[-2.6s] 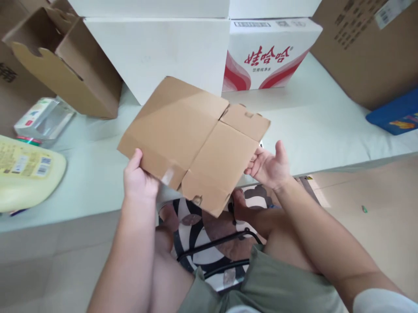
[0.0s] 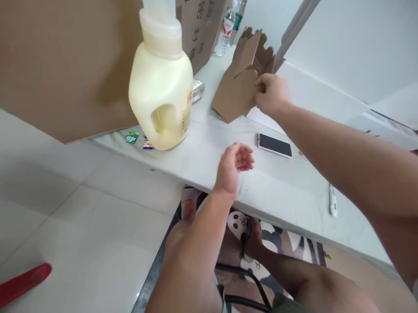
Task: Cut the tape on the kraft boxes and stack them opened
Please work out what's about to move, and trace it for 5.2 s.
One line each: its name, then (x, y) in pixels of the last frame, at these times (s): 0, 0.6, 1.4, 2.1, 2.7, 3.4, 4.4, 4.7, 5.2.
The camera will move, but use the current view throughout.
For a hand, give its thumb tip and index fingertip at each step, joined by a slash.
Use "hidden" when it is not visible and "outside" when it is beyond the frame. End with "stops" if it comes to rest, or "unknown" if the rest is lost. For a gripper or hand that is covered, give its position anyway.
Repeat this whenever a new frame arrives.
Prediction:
taped kraft box: hidden (324, 192) (346, 191) (353, 199) (361, 202) (344, 198) (335, 199) (333, 196) (305, 177)
left hand: (237, 141)/(248, 153) (299, 161)/(287, 150) (345, 185)/(323, 164) (341, 198)/(313, 176) (332, 208)/(336, 197) (318, 201)/(325, 174) (307, 194)/(324, 181) (309, 194)/(322, 185) (282, 169)/(293, 163)

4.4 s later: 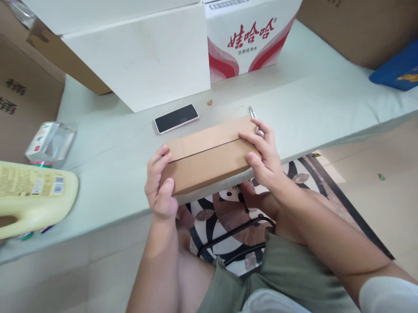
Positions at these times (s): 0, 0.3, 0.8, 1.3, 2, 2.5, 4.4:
taped kraft box: (209, 156) (209, 155) (192, 147) (190, 131) (229, 129) (218, 131) (226, 129)
white utility knife: (254, 119) (254, 119) (254, 119) (254, 119) (254, 119) (254, 119) (305, 165)
left hand: (172, 180)/(172, 158) (173, 178)/(178, 161) (140, 173)/(147, 157) (151, 156)/(164, 154) (208, 164)/(213, 161) (212, 174)/(207, 157) (227, 175)/(225, 158)
right hand: (247, 153)/(236, 137) (244, 152)/(234, 135) (244, 151)/(243, 123) (211, 193)/(206, 161) (247, 161)/(239, 155) (239, 162)/(231, 155) unknown

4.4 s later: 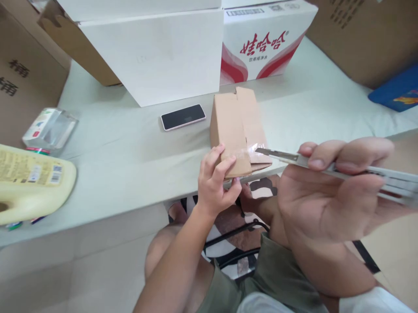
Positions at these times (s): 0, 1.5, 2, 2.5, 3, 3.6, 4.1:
taped kraft box: (238, 130) (221, 127) (218, 127) (224, 129) (221, 130) (215, 151) (199, 150)
white utility knife: (333, 169) hidden (279, 140) stops
left hand: (234, 177)/(236, 159) (217, 167)/(206, 153) (177, 155)/(165, 146) (182, 151)/(181, 138) (193, 154)/(182, 154) unknown

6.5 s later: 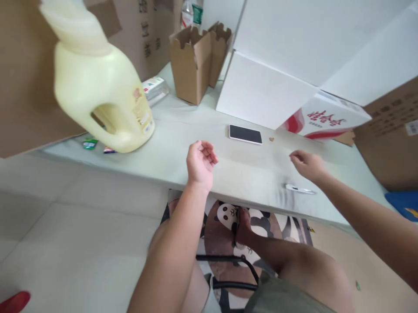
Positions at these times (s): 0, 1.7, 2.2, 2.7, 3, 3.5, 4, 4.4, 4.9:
taped kraft box: (191, 66) (269, 173) (264, 169) (261, 175) (248, 166) (245, 164) (245, 172) (251, 174) (252, 177)
right hand: (291, 159)/(288, 160) (307, 188)/(313, 182) (314, 188)/(330, 168) (319, 189)/(322, 178) (336, 196)/(318, 179) (356, 197)/(327, 184) (339, 193)/(322, 190) (332, 188)/(317, 185) (335, 190)/(315, 189)

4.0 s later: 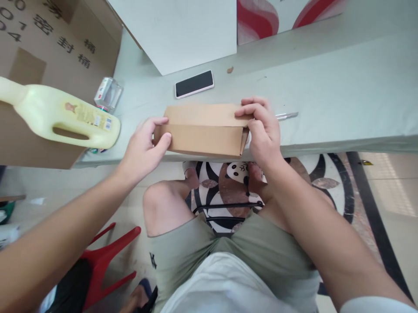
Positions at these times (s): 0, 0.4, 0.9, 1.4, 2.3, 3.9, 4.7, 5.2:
taped kraft box: (204, 129) (208, 125) (207, 129) (207, 106) (209, 102) (206, 123) (209, 122) (209, 121)
white utility knife: (283, 116) (283, 116) (283, 116) (283, 116) (283, 116) (272, 170) (243, 172) (229, 165)
left hand: (173, 135)/(169, 121) (206, 116)/(212, 98) (219, 152)/(223, 116) (202, 139)/(196, 93) (192, 123)/(185, 110) (213, 78)/(218, 72) stops
right hand: (249, 113)/(234, 119) (247, 110)/(235, 113) (247, 112)/(233, 120) (268, 105)/(258, 95) (232, 126)/(228, 117) (227, 174)/(229, 184) (218, 173)/(212, 182) (207, 170)/(204, 174)

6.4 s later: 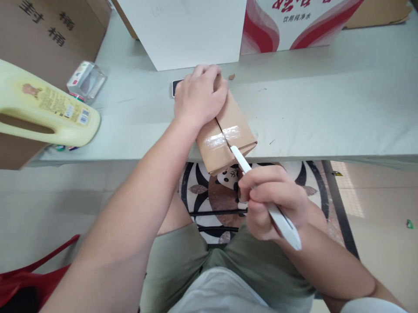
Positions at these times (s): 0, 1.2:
left hand: (225, 82)/(229, 79) (225, 75)/(221, 62)

